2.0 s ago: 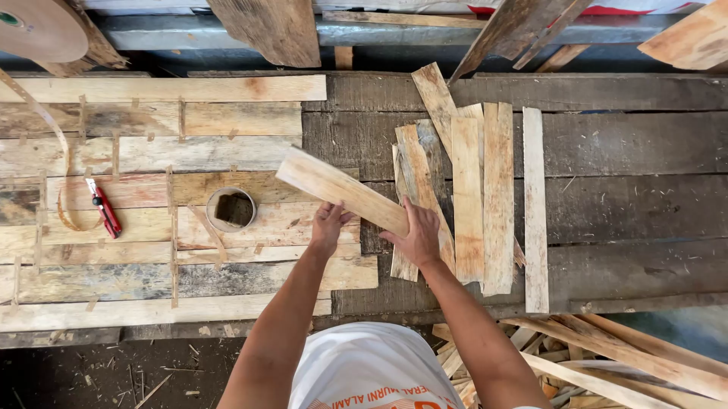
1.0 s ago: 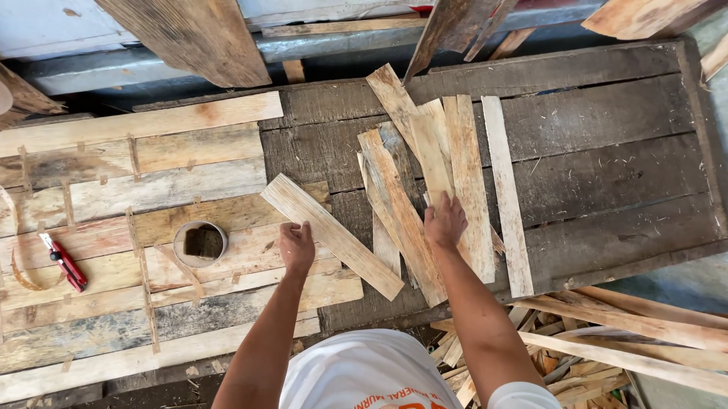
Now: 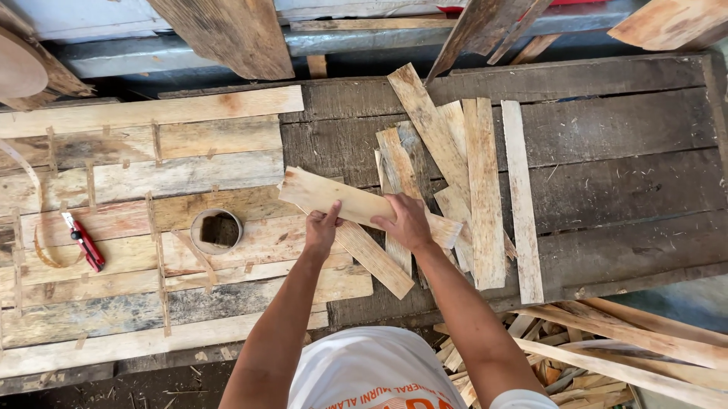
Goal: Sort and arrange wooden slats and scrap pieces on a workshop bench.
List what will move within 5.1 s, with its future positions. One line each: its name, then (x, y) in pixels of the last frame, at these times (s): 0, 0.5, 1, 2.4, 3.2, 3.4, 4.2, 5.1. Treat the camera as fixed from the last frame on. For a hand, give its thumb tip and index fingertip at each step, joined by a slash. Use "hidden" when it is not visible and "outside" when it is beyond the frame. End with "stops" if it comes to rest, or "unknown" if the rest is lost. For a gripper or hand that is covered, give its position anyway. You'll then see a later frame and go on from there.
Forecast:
smooth tan wooden slat: (373, 209) (364, 196) (377, 197) (385, 225) (416, 219) (416, 220) (410, 226) (394, 226)
brown speckled wooden slat: (437, 137) (442, 133) (437, 135) (385, 221) stops
long narrow whitish slat: (522, 202) (522, 202) (522, 202) (522, 202) (513, 189) (497, 196) (521, 198) (521, 198)
long mottled tan slat: (486, 193) (486, 193) (486, 193) (477, 192) (473, 194) (473, 194) (473, 195) (475, 183)
light cream wooden slat: (461, 153) (461, 153) (461, 153) (461, 153) (461, 153) (461, 153) (462, 172) (460, 161)
left hand: (338, 202)/(342, 216) (335, 194)/(340, 206) (337, 195)/(342, 204) (352, 217)/(357, 225) (377, 216)/(381, 216) (379, 216)/(382, 217) (375, 223)/(378, 224) (376, 229)/(377, 232)
right hand: (371, 220)/(385, 196) (418, 168)/(427, 148) (433, 167)/(451, 132) (470, 205)/(480, 189) (520, 189)/(524, 182) (503, 190)/(508, 186) (468, 215)/(494, 177) (421, 191)/(435, 179)

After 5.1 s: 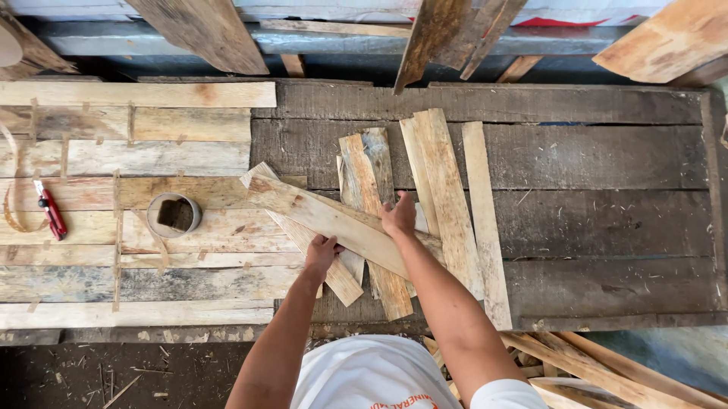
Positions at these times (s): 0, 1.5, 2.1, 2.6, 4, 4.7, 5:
smooth tan wooden slat: (353, 234) (353, 253) stops
long mottled tan slat: (452, 204) (452, 204) (452, 204) (452, 204) (452, 204) (437, 208) (430, 212)
light cream wooden slat: (425, 187) (425, 187) (425, 187) (425, 187) (427, 175) (430, 203) (430, 203)
dark stained wooden slat: (382, 182) (370, 156) (320, 182) (310, 183) (320, 158) (328, 160) (327, 170)
orange-streaked wooden slat: (375, 226) (359, 230) (356, 242) stops
left hand: (335, 236)/(338, 239) (327, 209)/(299, 196) (315, 194)/(317, 200) (298, 193)/(301, 199) (304, 168)/(308, 173) (312, 168)/(316, 174) (301, 174)/(304, 178)
right hand: (385, 202)/(401, 192) (399, 174)/(400, 166) (383, 173)/(388, 158) (376, 162)/(380, 146) (393, 132)/(401, 122) (410, 143)/(441, 119) (393, 158)/(413, 121)

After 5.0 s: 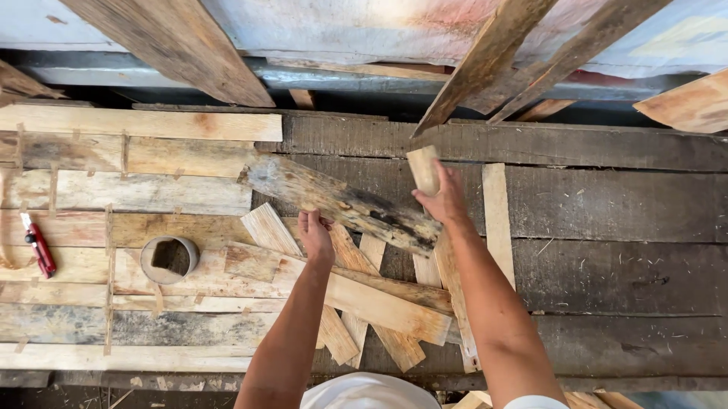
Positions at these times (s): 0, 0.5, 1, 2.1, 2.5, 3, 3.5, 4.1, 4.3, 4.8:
long mottled tan slat: (447, 252) (415, 257) (411, 275) (407, 259) (407, 259) (407, 259) (407, 259) (407, 259) (407, 259) (430, 269)
dark stained wooden slat: (341, 204) (329, 232) (333, 199) (346, 158) (345, 157) (346, 155) (345, 154) (348, 153) (349, 152) (364, 158)
left hand: (314, 209)/(317, 214) (295, 226)/(299, 231) (324, 208)/(328, 214) (329, 197)/(313, 172) (330, 197)/(314, 170) (331, 197)/(315, 171) (331, 196)/(315, 169) (332, 192)/(318, 169) (333, 188)/(320, 167) (330, 236)/(317, 214)
right hand: (413, 197)/(436, 159) (374, 209)/(380, 196) (369, 233)/(372, 182) (374, 183)/(372, 141) (374, 181)/(371, 139) (374, 180)/(371, 141) (372, 176)/(369, 142) (376, 173)/(371, 142) (377, 174)/(372, 142) (395, 227)/(397, 219)

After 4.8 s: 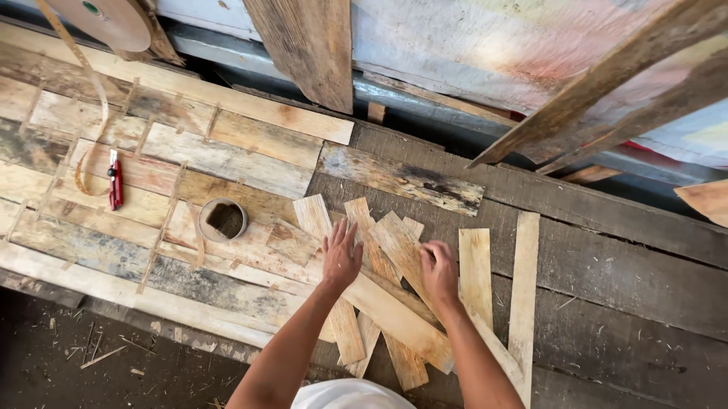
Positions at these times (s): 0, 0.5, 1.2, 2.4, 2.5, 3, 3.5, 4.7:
smooth tan wooden slat: (383, 309) (383, 298) (417, 279) (428, 269) stops
brown speckled wooden slat: (370, 279) (359, 272) (397, 261) (413, 256) stops
long mottled tan slat: (446, 299) (450, 300) (471, 264) (483, 237) stops
orange-streaked wooden slat: (386, 293) (386, 293) (412, 259) (432, 241) stops
pale thin wooden slat: (381, 298) (381, 298) (381, 298) (392, 278) (398, 269) (408, 261) (409, 253) (409, 253)
left hand: (361, 245)/(354, 222) (340, 288)/(338, 272) (363, 297)/(360, 278) (367, 296)/(365, 291) (371, 295)/(368, 292) (375, 303)/(372, 296) (349, 299)/(344, 317) (221, 283)/(204, 257)
right hand: (422, 251)/(426, 245) (396, 331)/(409, 290) (435, 298)/(426, 273) (392, 362)/(371, 324) (399, 350)/(378, 316) (395, 327)/(396, 313) (392, 315)/(399, 318) (283, 306)/(306, 273)

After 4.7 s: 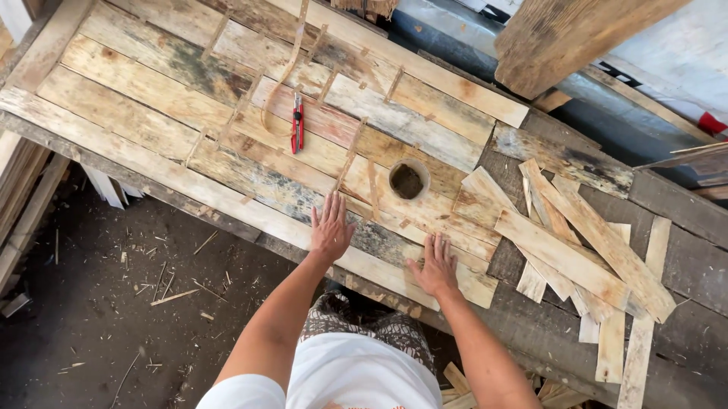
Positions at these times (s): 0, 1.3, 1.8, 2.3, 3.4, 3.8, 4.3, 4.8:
left hand: (355, 224)/(341, 196) (362, 203)/(345, 173) (364, 201)/(345, 171) (275, 142)/(257, 122) (268, 120)/(254, 96) (275, 105)/(268, 83) (276, 109)/(269, 86) (273, 103)/(268, 81)
right hand: (407, 259)/(431, 233) (336, 155)/(342, 136) (323, 118)/(345, 93) (331, 120)/(353, 95) (312, 108)/(332, 83) (316, 107)/(335, 85) (321, 104)/(337, 80) (321, 104)/(338, 81)

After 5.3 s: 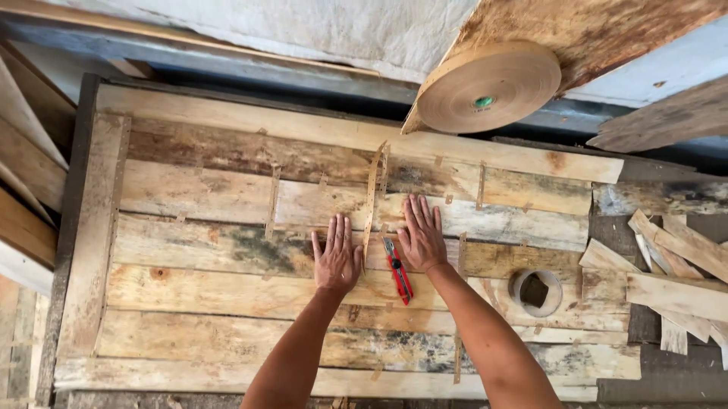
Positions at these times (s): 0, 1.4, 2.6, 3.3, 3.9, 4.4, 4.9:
left hand: (358, 246)/(344, 218) (363, 242)/(350, 215) (343, 254)/(312, 231) (341, 253)/(308, 230) (330, 276)/(315, 248) (133, 287)/(127, 281) (62, 283)/(12, 270)
right hand: (399, 229)/(407, 199) (381, 194)/(389, 163) (442, 230)/(468, 204) (444, 225)/(470, 200) (334, 268)/(347, 238) (208, 280)/(214, 278) (89, 267)/(102, 246)

